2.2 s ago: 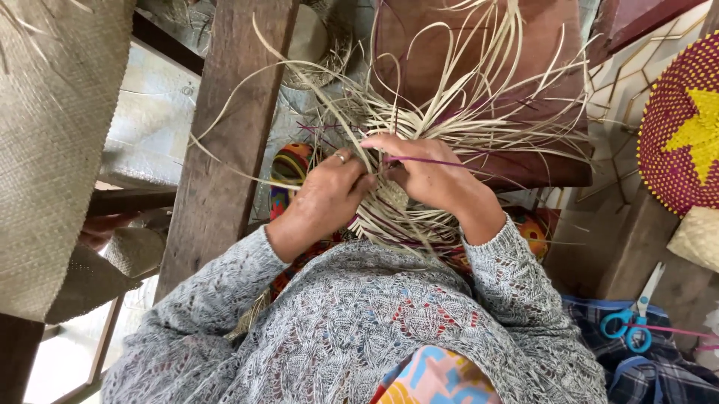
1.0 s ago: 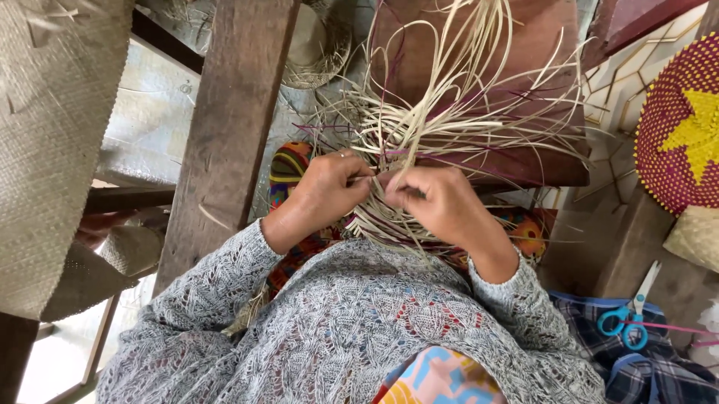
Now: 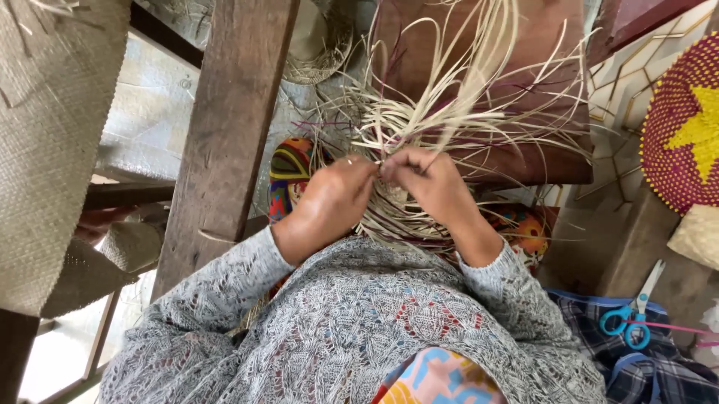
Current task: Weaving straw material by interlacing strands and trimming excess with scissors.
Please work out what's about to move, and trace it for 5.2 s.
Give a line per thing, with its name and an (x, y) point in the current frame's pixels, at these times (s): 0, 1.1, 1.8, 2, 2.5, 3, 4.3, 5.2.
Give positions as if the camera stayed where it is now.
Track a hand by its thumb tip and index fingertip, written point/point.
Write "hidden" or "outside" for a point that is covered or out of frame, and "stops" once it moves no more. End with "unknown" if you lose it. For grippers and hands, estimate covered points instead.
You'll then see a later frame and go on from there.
woven straw piece with loose strands: (388, 186) (386, 176) (383, 178) (382, 179) (386, 183) (389, 174) (391, 163) (388, 186)
left hand: (372, 180)/(378, 176) (368, 167)/(366, 169) (367, 170)/(360, 176) (368, 171)/(361, 180) (370, 170)/(361, 180) (365, 171)/(358, 173) (377, 160)/(370, 167) (373, 171)/(362, 181)
right hand: (387, 174)/(383, 178) (382, 187)/(383, 179) (371, 184)/(377, 173) (374, 186)/(378, 178) (386, 172)/(381, 171) (388, 136)/(384, 124) (377, 196)/(379, 192) (381, 174)/(386, 176)

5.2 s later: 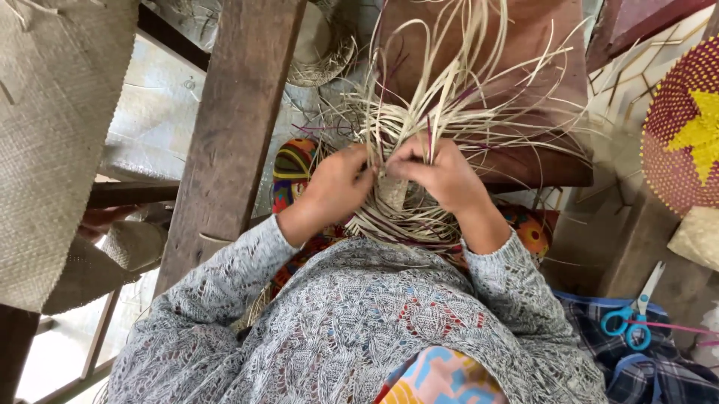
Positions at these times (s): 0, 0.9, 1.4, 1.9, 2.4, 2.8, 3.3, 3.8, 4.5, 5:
woven straw piece with loose strands: (391, 185) (391, 179) (389, 178) (390, 170) (391, 168) (389, 159) (390, 159) (407, 162) (418, 161) (416, 162)
left hand: (376, 170)/(365, 180) (371, 172)/(350, 183) (371, 161)/(362, 168) (377, 159)/(366, 168) (372, 155)/(374, 154) (368, 146)/(360, 151) (345, 141)/(339, 125) (409, 149)/(374, 167) (418, 152)/(386, 169) (375, 102)/(375, 131)
right hand: (385, 172)/(390, 174) (382, 150)/(380, 145) (372, 157)/(381, 149) (389, 187)/(389, 190) (523, 106)/(584, 54) (377, 215)/(383, 217) (373, 218)/(388, 222) (425, 220)/(433, 207) (617, 320)/(631, 316) (615, 333)/(647, 321)

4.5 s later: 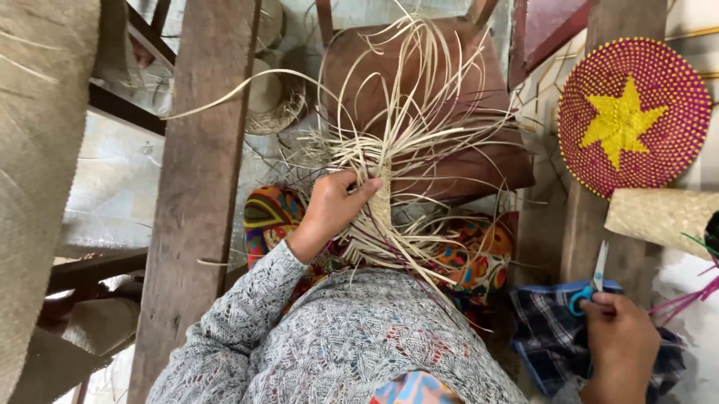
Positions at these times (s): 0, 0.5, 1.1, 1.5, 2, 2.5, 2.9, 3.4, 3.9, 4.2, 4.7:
woven straw piece with loose strands: (380, 191) (378, 191) (378, 191) (378, 191) (409, 152) (422, 150) (412, 158) (407, 166) (396, 170) stops
blue-handled scissors: (594, 287) (598, 301) (558, 291) (422, 245) (459, 169) (491, 174) (463, 197) (444, 212) (411, 190) (426, 164) (431, 181)
left hand: (378, 182)/(352, 202) (330, 146)/(335, 170) (341, 204)/(336, 209) (314, 243)/(316, 245) (350, 284)/(348, 279) (348, 234)/(353, 226) (366, 264)/(385, 264) (393, 183)/(391, 172) (376, 205)/(377, 200) (309, 237)/(308, 250) (230, 276)/(242, 276)
right hand: (586, 304)/(597, 298) (586, 316)/(611, 300) (541, 307)/(555, 282) (403, 265)/(421, 225) (455, 178)/(467, 159) (488, 176)/(502, 163) (459, 198)/(470, 185) (436, 215)/(449, 198) (405, 196)/(418, 174) (417, 176)/(438, 163) (420, 189)/(440, 165)

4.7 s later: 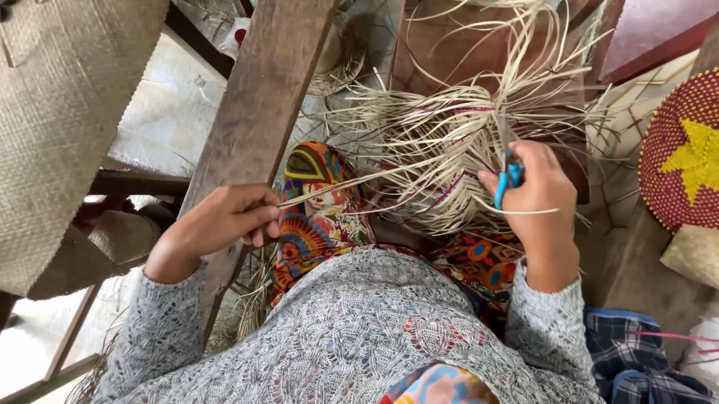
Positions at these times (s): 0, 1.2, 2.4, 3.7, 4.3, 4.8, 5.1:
blue-handled scissors: (506, 163) (398, 217) (412, 222) (404, 233) (407, 229) (408, 235) (472, 292)
left hand: (275, 212)/(285, 217) (277, 225)/(287, 227) (214, 201)/(227, 195) (376, 221)/(384, 219) (381, 225)/(396, 213) (378, 225)/(394, 218) (366, 193)/(376, 188)
right hand: (481, 173)/(512, 153) (380, 242)/(376, 183) (402, 249)/(390, 214) (385, 259)/(382, 225) (387, 253)/(385, 230) (387, 260)/(387, 239) (451, 316)/(450, 270)

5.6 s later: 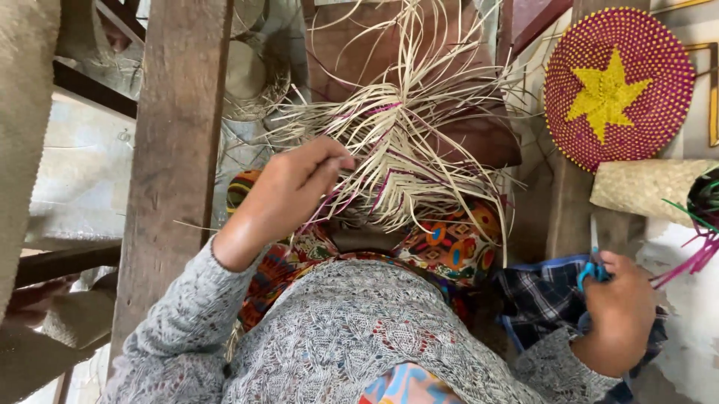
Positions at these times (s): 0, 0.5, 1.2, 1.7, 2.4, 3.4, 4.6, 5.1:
woven straw piece with loose strands: (391, 144) (391, 144) (391, 144) (391, 144) (391, 144) (381, 159) (367, 177) (362, 184)
left hand: (337, 164)/(350, 165) (406, 213)/(412, 213) (376, 197)/(372, 207) (248, 168)/(250, 166) (337, 143)/(352, 154) (373, 142)/(367, 152) (355, 172)/(350, 185) (346, 188)/(344, 191)
right hand: (590, 277)/(604, 254) (437, 225)/(434, 200) (417, 193)/(394, 182) (472, 168)/(463, 162) (362, 245)/(361, 238) (393, 180)/(393, 178) (359, 172)/(363, 169) (350, 177)/(353, 174)

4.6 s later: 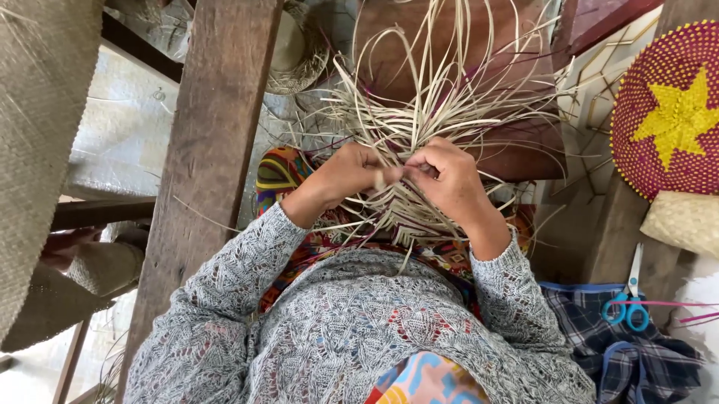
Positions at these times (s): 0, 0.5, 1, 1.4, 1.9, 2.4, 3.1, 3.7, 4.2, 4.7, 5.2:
woven straw piece with loose strands: (407, 174) (400, 180) (406, 179) (400, 181) (394, 182) (396, 181) (396, 181) (408, 170) (412, 172) (410, 176) (409, 179)
left hand: (398, 169)/(389, 180) (387, 183)/(382, 186) (385, 186)/(381, 190) (382, 185)/(379, 189) (375, 188)/(381, 185) (381, 181)/(382, 177) (388, 188)/(388, 187) (390, 184)/(394, 178) (388, 182)/(390, 174) (398, 190)/(394, 185) (393, 179)/(394, 179)
right hand: (402, 169)/(408, 166) (392, 173)/(396, 171) (404, 169)/(404, 165) (390, 170)/(394, 168) (384, 175)/(391, 171) (385, 170)/(391, 168) (386, 173)/(387, 174) (402, 200)/(401, 202) (409, 193)/(409, 193) (397, 190)/(399, 191) (406, 177)/(405, 176)

